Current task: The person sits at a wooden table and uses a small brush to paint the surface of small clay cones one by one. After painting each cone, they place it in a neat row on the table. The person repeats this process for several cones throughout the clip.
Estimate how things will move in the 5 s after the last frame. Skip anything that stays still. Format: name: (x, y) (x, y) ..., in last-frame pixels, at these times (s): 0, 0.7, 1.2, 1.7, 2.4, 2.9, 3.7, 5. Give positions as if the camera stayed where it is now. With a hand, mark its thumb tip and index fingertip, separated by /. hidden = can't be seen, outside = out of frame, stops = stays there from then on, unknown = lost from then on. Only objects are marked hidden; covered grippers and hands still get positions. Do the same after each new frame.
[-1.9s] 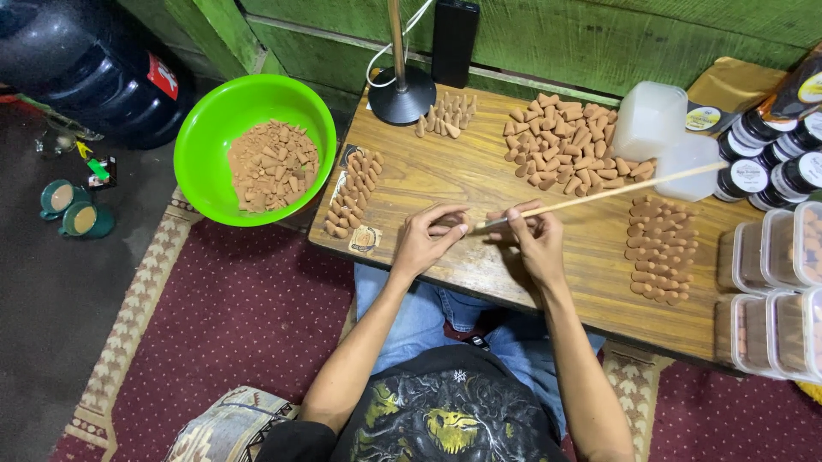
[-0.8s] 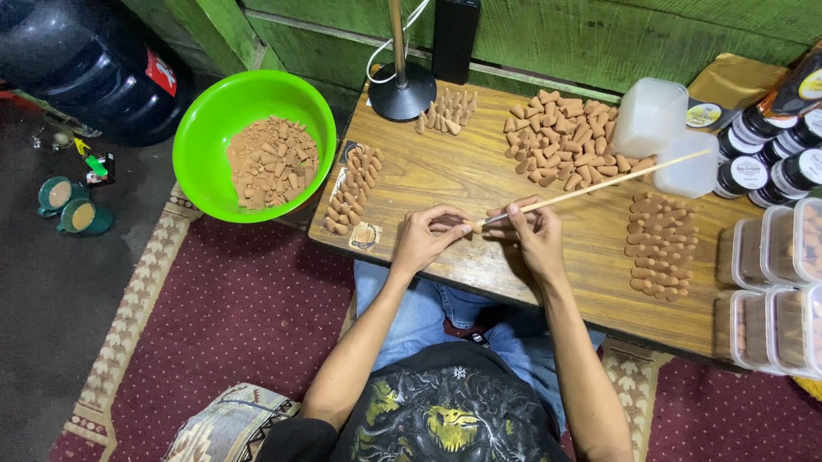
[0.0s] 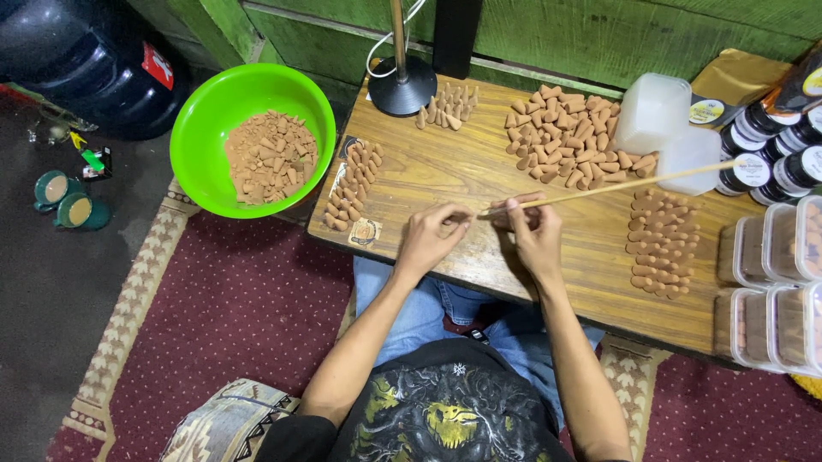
long wooden paintbrush: (606, 189) (606, 195) (602, 189) (602, 188) (593, 186) stops

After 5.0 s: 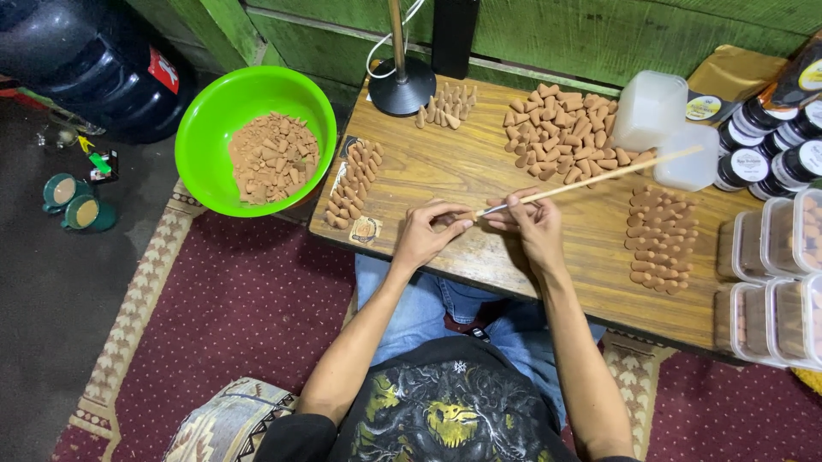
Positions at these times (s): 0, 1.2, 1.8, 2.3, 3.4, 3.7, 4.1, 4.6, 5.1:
long wooden paintbrush: (588, 181) (587, 184) (596, 184) (589, 183) (586, 183) (583, 183) (593, 185) (604, 191) (605, 188)

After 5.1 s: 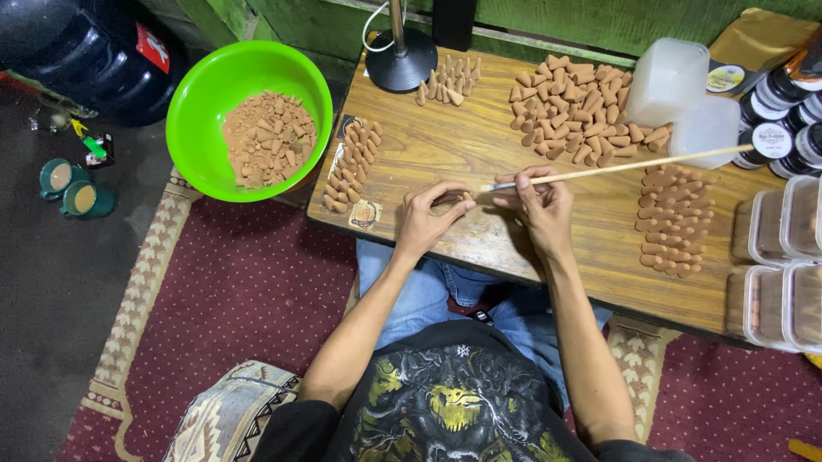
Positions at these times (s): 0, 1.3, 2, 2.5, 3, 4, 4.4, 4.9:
long wooden paintbrush: (616, 168) (606, 166) (596, 167) (595, 169) (598, 167) (594, 171) (598, 173) (605, 162)

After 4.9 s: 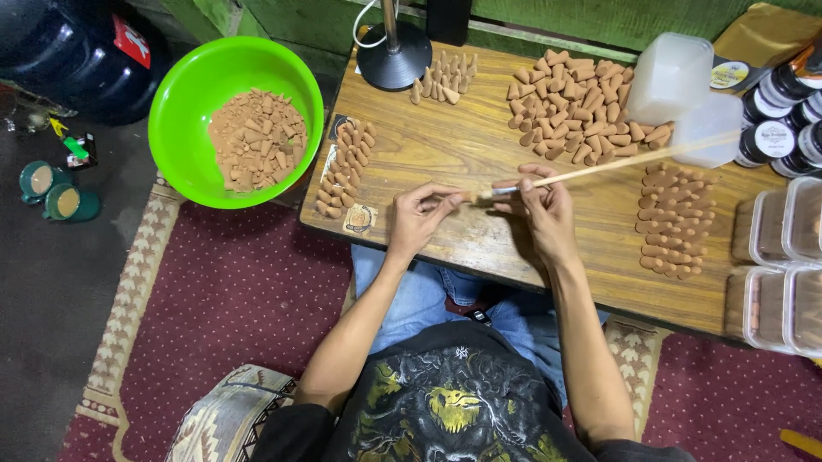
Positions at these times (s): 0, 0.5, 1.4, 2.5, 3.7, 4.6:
long wooden paintbrush: (608, 166) (527, 148) (523, 169) stops
small brown clay cone: (465, 196) (462, 182) (646, 229) (655, 234) (652, 233) (664, 233)
left hand: (460, 200)/(461, 193) (462, 188)/(464, 178) (634, 239)/(666, 209) (644, 243)/(660, 220) (648, 242)/(663, 208) (660, 239)/(665, 231)
right hand: (524, 180)/(522, 168) (530, 217)/(534, 198) (695, 261)/(700, 263) (701, 242)/(708, 243) (650, 241)/(657, 237) (650, 243)/(668, 240)

